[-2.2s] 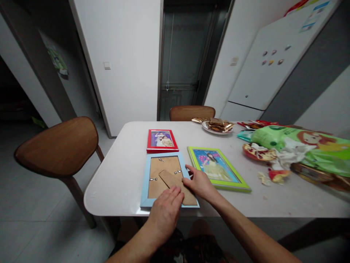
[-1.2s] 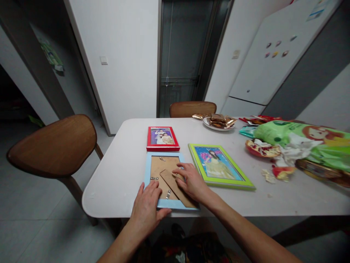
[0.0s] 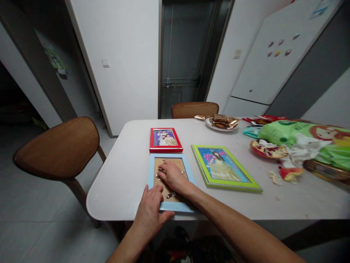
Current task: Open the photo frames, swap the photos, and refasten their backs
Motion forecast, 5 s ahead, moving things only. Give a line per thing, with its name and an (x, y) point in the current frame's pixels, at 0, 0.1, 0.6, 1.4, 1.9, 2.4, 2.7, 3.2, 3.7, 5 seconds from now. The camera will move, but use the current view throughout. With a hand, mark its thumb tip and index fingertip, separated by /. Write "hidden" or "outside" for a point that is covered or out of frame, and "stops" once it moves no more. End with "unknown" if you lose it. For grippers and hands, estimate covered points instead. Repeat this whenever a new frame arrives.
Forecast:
brown backing board with stand: (170, 180) (170, 180) (170, 180) (150, 173) (134, 177) (132, 181) (126, 179) stops
pink wedding photo: hidden hidden hidden (175, 178) (175, 178) (176, 176) (174, 173) (146, 174) (147, 176) (178, 176)
left hand: (169, 214)/(166, 203) (170, 214)/(166, 204) (171, 213)/(166, 203) (140, 179)/(137, 169) (124, 182)/(122, 174) (139, 182)/(137, 171) (184, 192)/(186, 172) (134, 184)/(133, 180) (137, 188)/(135, 182) (164, 191)/(164, 177)
right hand: (160, 171)/(159, 170) (164, 165)/(163, 164) (168, 169)/(168, 164) (174, 172)/(172, 163) (190, 177)/(187, 165) (192, 170)/(192, 155) (187, 167)/(190, 153) (191, 173)/(188, 164) (189, 174)/(187, 167) (191, 167)/(188, 157)

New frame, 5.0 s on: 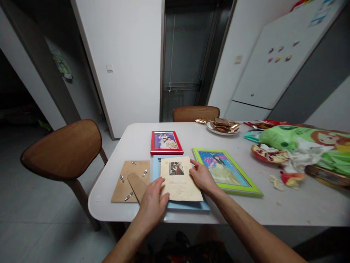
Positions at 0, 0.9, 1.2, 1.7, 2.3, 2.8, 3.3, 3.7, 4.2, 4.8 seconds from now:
brown backing board with stand: (132, 180) (132, 180) (132, 182) (129, 178) (175, 178) stops
left hand: (165, 193)/(165, 179) (171, 200)/(172, 190) (139, 203)/(138, 185) (124, 201)/(123, 182) (172, 200)/(168, 180) (169, 196)/(171, 190) (174, 209)/(170, 193) (173, 211)/(169, 194) (172, 210)/(170, 200) (171, 211)/(168, 201)
right hand: (192, 170)/(188, 160) (182, 174)/(183, 173) (159, 184)/(159, 177) (136, 197)/(132, 180) (194, 194)/(187, 183) (191, 195)/(185, 186) (185, 174)/(185, 175) (188, 177)/(185, 175) (164, 178)/(161, 181) (169, 167)/(165, 166)

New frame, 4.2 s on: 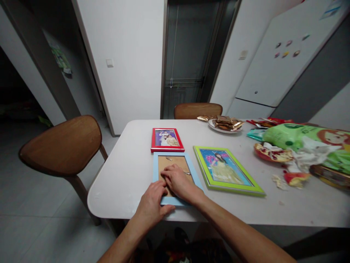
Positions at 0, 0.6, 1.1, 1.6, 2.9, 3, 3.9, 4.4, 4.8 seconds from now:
light blue photo frame: (175, 178) (175, 178) (174, 177) (174, 178) (218, 162) (217, 155) (224, 163) (228, 166) (228, 166)
brown backing board with stand: (174, 175) (174, 175) (174, 175) (174, 175) (217, 161) hidden hidden hidden hidden
pink wedding photo: hidden hidden hidden hidden hidden (218, 153) (224, 162) (228, 165) (228, 165)
red photo frame: (167, 139) (167, 139) (167, 139) (167, 139) (167, 139) (167, 139) (167, 139) (166, 143) (173, 157)
purple wedding photo: (167, 138) (167, 138) (167, 138) (167, 138) (167, 138) (167, 138) (167, 138) (166, 142) (173, 156)
left hand: (172, 208)/(170, 198) (171, 209)/(168, 199) (171, 208)/(167, 199) (171, 209)/(167, 200) (222, 197)/(210, 184) (231, 180)/(206, 150) (185, 172)/(178, 162) (162, 161)/(160, 161) (162, 162)/(158, 157)
right hand: (164, 175)/(161, 179) (169, 165)/(166, 163) (170, 156)/(171, 156) (174, 190)/(171, 192) unknown

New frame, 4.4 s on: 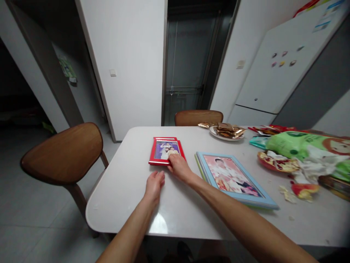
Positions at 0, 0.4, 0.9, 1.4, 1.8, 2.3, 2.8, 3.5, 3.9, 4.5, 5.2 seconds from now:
red photo frame: (167, 151) (175, 167) (181, 185) (173, 192) stops
purple wedding photo: (167, 150) (175, 166) hidden hidden hidden hidden hidden hidden hidden hidden (174, 189)
brown backing board with stand: hidden hidden (182, 185) (174, 190) (172, 190) (171, 189) (171, 189) (171, 189) (171, 189) (172, 189) (130, 188)
left hand: (164, 171)/(162, 171) (163, 173)/(159, 167) (190, 218)/(198, 203) (177, 228)/(169, 202) (173, 228)/(166, 213) (172, 227)/(166, 214) (173, 226)/(166, 211) (174, 226)/(167, 210) (175, 225)/(168, 210) (165, 207)/(161, 192) (122, 190)/(121, 182)
right hand: (170, 164)/(169, 162) (170, 188)/(168, 176) (201, 176)/(200, 163) (193, 193)/(188, 179) (189, 188)/(184, 184) (183, 189)/(178, 183) (171, 203)/(169, 204) (161, 176)/(162, 176) (166, 174)/(164, 169) (178, 193)/(175, 181) (190, 187)/(187, 178)

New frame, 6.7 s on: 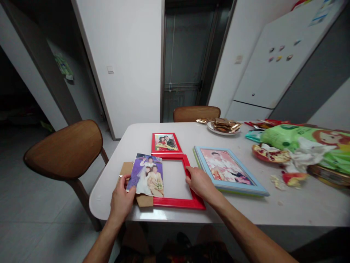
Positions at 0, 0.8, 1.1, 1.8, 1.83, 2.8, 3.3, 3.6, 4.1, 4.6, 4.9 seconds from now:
purple wedding photo: (147, 175) (149, 176) (149, 167) (178, 177) (178, 177) (173, 179) stops
brown backing board with stand: (126, 176) (126, 176) (126, 176) (126, 176) (126, 176) (126, 176) (128, 184) (130, 184) (130, 187) (124, 180) (151, 174)
left hand: (134, 185)/(132, 176) (153, 195)/(154, 179) (149, 185)/(154, 168) (160, 188)/(157, 175) (161, 189)/(158, 176) (169, 200)/(166, 188) (136, 209)/(133, 187) (126, 208)/(122, 189) (127, 209)/(124, 193) (124, 204)/(120, 185) (149, 194)/(146, 176)
right hand: (189, 176)/(187, 171) (164, 178)/(162, 163) (158, 164)/(161, 147) (188, 171)/(182, 160) (188, 171)/(182, 160) (182, 170)/(184, 167) (166, 178)/(164, 170) (167, 188)/(166, 179) (143, 199)/(145, 183) (137, 200)/(131, 179) (170, 190)/(160, 175)

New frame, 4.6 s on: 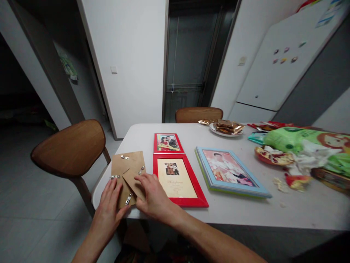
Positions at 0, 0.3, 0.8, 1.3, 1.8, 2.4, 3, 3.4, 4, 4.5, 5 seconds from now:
brown backing board with stand: (129, 177) (155, 172) (174, 174) (173, 174) (175, 177) stops
left hand: (127, 202)/(123, 183) (152, 192)/(149, 174) (171, 191)/(168, 179) (171, 192)/(169, 182) (178, 209)/(170, 192) (178, 208)/(170, 193) (177, 206)/(169, 194) (178, 207)/(170, 194) (177, 207)/(170, 194) (176, 208)/(170, 194) (176, 209)/(168, 200)
right hand: (141, 198)/(135, 177) (173, 189)/(163, 174) (187, 190)/(180, 181) (185, 190)/(179, 180) (187, 181)/(182, 177) (189, 175)/(187, 177) (181, 200)/(175, 197) (174, 184)/(167, 178) (165, 177)/(164, 176) (164, 178)/(162, 178) (165, 178)/(162, 180)

